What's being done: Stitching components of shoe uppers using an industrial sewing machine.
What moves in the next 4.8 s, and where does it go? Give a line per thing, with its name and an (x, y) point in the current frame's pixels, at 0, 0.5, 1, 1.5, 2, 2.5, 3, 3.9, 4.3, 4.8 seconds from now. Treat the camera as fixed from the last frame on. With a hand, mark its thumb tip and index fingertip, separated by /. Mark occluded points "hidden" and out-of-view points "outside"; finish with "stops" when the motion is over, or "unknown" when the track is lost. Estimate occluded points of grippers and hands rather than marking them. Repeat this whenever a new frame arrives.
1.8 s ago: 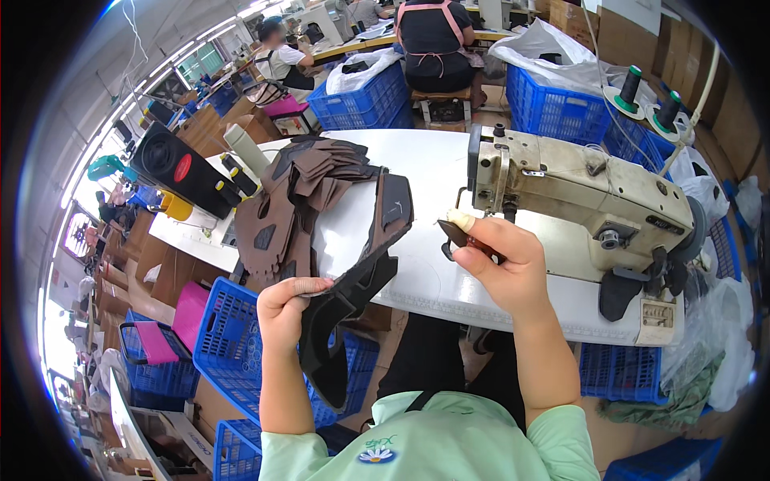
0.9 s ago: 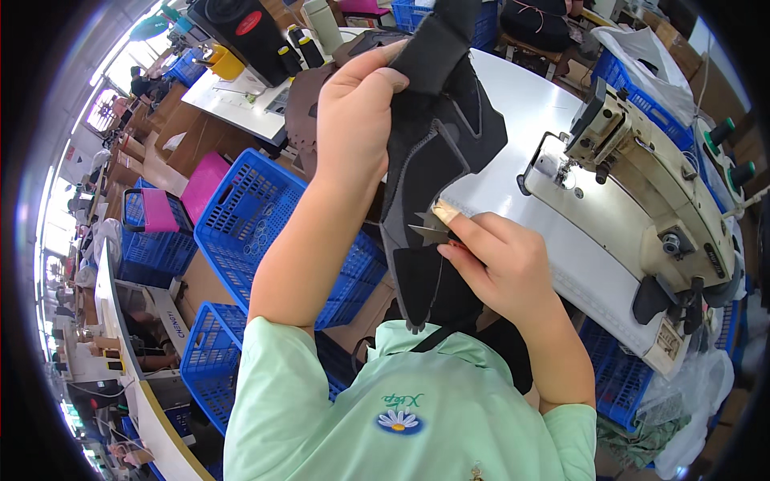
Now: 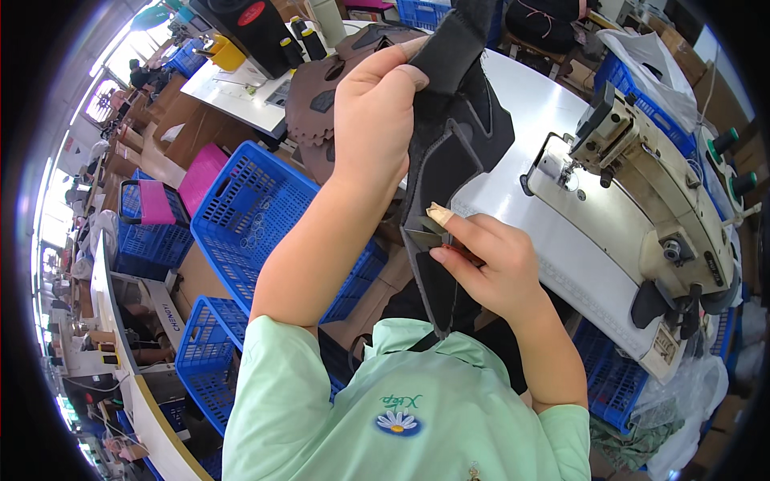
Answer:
stitched shoe upper with black lining: (450, 150) (456, 149) (461, 128) (458, 122) (198, 269) (233, 380) hidden hidden hidden hidden
thread snips with orange handle: (433, 238) (432, 241) (450, 234) (452, 234) (503, 273) (460, 259) (516, 255) (668, 344) (663, 349) (663, 349)
brown shoe upper with black panels: hidden hidden hidden hidden hidden hidden (344, 102) (433, 125) (423, 139) (431, 150)
left hand: (418, 76)/(443, 45) (429, 74)/(451, 46) (442, 76)/(457, 45) (448, 80)/(459, 51) (152, 285)/(142, 262) (232, 327)/(227, 319) (372, 102)/(344, 71) (390, 181)/(368, 139) (409, 230)/(382, 192) (424, 242)/(409, 207)
right hand: (439, 253)/(436, 214) (440, 258)/(435, 226) (482, 258)/(467, 222) (488, 268)/(475, 226) (494, 280)/(517, 235) (461, 271)/(467, 238) (507, 270)/(520, 252) (650, 344)/(655, 330) (632, 322)/(650, 322) (630, 324)/(646, 330)

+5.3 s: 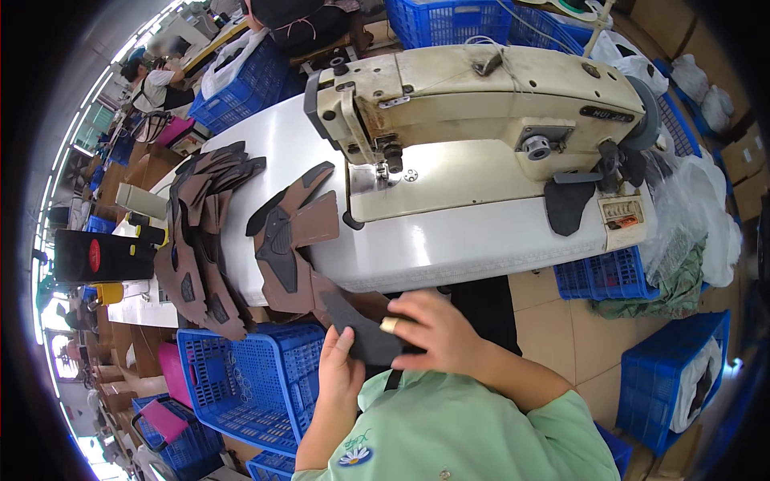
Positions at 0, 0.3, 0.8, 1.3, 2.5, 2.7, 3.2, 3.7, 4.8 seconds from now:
brown shoe upper with black panels: (303, 274) (345, 278) (373, 276) (376, 261) (383, 250) (383, 243) (382, 237) (383, 236) (388, 232)
dark gray fabric patch: (361, 331) (402, 327) (381, 238) (355, 231) (367, 212) (370, 199) (367, 195) (368, 194) (360, 190)
left hand: (346, 330)/(353, 314) (390, 326)/(398, 311) (383, 231)/(384, 212) (352, 227)/(355, 205) (367, 228)/(378, 202) (365, 218)/(374, 192) (365, 212)/(373, 187) (364, 211)/(372, 186) (353, 230)/(371, 202)
right hand: (402, 348)/(396, 318) (447, 273)/(442, 264) (443, 235)/(437, 215) (410, 232)/(417, 204) (412, 219)/(418, 192) (409, 205)/(413, 179) (409, 201)/(418, 176) (409, 199)/(418, 175) (407, 204)/(412, 172)

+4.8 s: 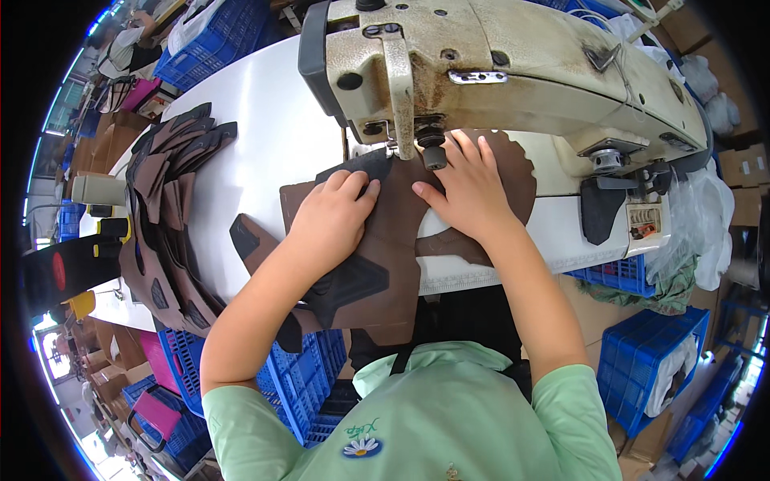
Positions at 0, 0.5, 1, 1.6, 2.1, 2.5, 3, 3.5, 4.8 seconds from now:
brown shoe upper with black panels: (395, 222) (396, 220) (398, 216) (404, 210) (417, 205) (421, 195) (418, 194) (407, 193) (410, 183)
dark gray fabric patch: (361, 170) (359, 166) (359, 166) (363, 167) (364, 165) (364, 158) (366, 159) (363, 158) (356, 137)
left hand: (351, 218)/(373, 183) (355, 212)/(376, 187) (362, 209)/(376, 188) (378, 209)/(385, 192) (394, 199)/(397, 184) (398, 184)/(397, 178) (396, 190)/(395, 183) (393, 198)/(394, 180) (371, 172)/(377, 162)
right hand: (419, 187)/(427, 147) (420, 179)/(427, 139) (412, 225)/(414, 184) (435, 219)/(423, 192) unknown

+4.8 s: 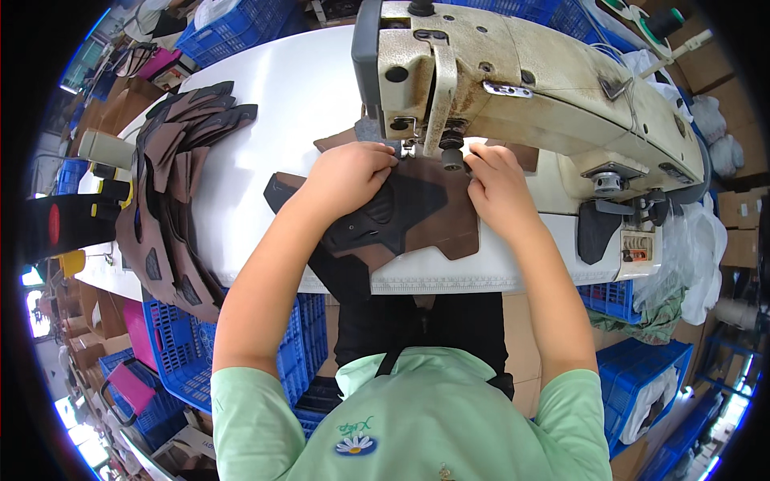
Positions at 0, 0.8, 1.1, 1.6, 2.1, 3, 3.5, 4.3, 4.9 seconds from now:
left hand: (383, 170)/(389, 162) (383, 171)/(386, 167) (383, 175)/(389, 168) (376, 183)/(383, 158) (404, 197)/(390, 170) (395, 193)/(389, 167) (388, 191)/(387, 164) (384, 189)/(386, 164) (396, 185)/(391, 163)
right hand: (474, 178)/(467, 159) (514, 189)/(505, 188) (490, 196)/(473, 189) (399, 237)/(417, 203) (436, 232)/(439, 195) (429, 231)/(433, 195) (414, 229)/(421, 194) (405, 228)/(415, 193) (423, 221)/(425, 187)

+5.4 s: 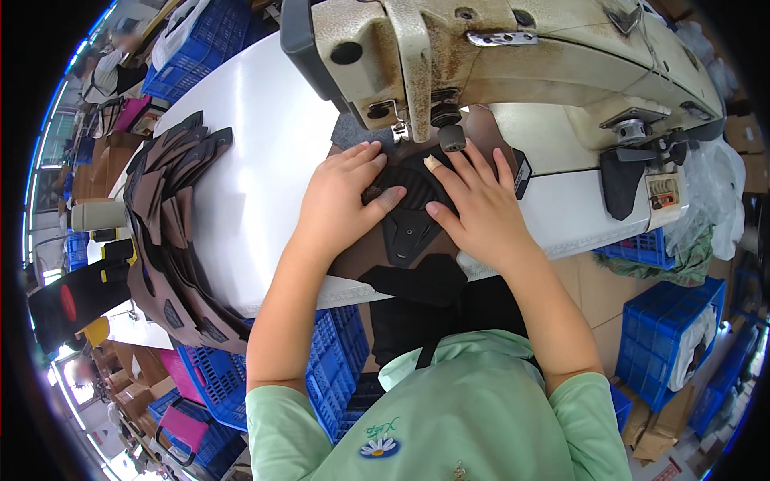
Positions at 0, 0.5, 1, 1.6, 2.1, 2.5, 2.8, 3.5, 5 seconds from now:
brown shoe upper with black panels: (409, 168) (413, 166) (414, 159) (423, 166) (425, 149) stops
left hand: (398, 191)/(381, 158) (407, 177)/(387, 149) (407, 175)/(387, 148) (432, 198)/(384, 154) (374, 140)/(382, 127) (378, 148)/(385, 125) (384, 148)/(386, 129) stops
right hand: (436, 203)/(436, 164) (445, 186)/(440, 148) (447, 178)/(442, 143) (457, 145)/(448, 118) (399, 196)/(395, 181) (395, 202)/(390, 186) (414, 209)/(401, 192) (419, 207)/(404, 200) (409, 217)/(404, 204)

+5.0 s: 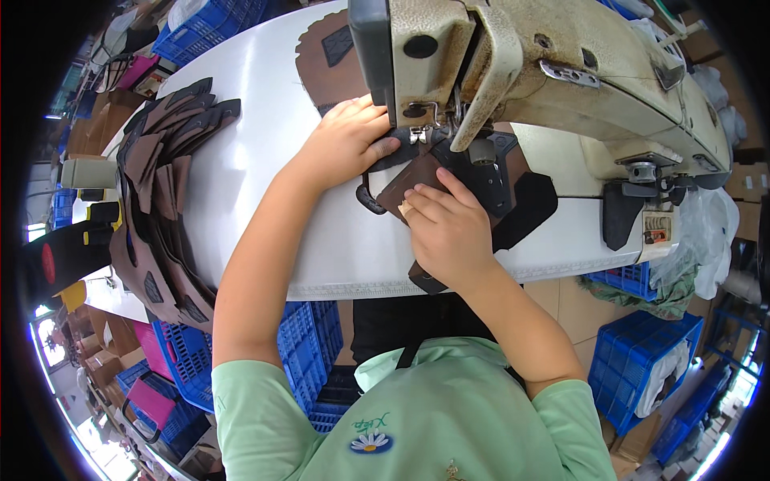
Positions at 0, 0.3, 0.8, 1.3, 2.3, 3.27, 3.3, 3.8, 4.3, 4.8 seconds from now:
brown shoe upper with black panels: (436, 156) (436, 155) (434, 152) (434, 148) (409, 152) (410, 151) (405, 151) (401, 143) (406, 140) (418, 138)
dark gray fabric patch: (378, 135) (378, 134) (384, 135) (387, 137) (376, 162) (394, 169) (389, 170) (387, 168) (389, 168) (402, 166)
left hand: (397, 145)/(396, 126) (398, 144)/(396, 125) (397, 134)/(399, 119) (392, 127)/(404, 114) (344, 180)/(375, 144) (362, 179)/(388, 147) (359, 181)/(385, 148) (357, 180)/(380, 149) (359, 180)/(388, 149) (365, 178)/(395, 147)
right hand: (413, 219)/(410, 206) (414, 219)/(410, 205) (408, 205)/(405, 192) (405, 196)/(401, 181) (453, 207)/(436, 189) (484, 218)/(479, 201) (520, 223)/(521, 208) (707, 171)/(701, 169) (707, 168)/(705, 168) (702, 183)/(702, 182)

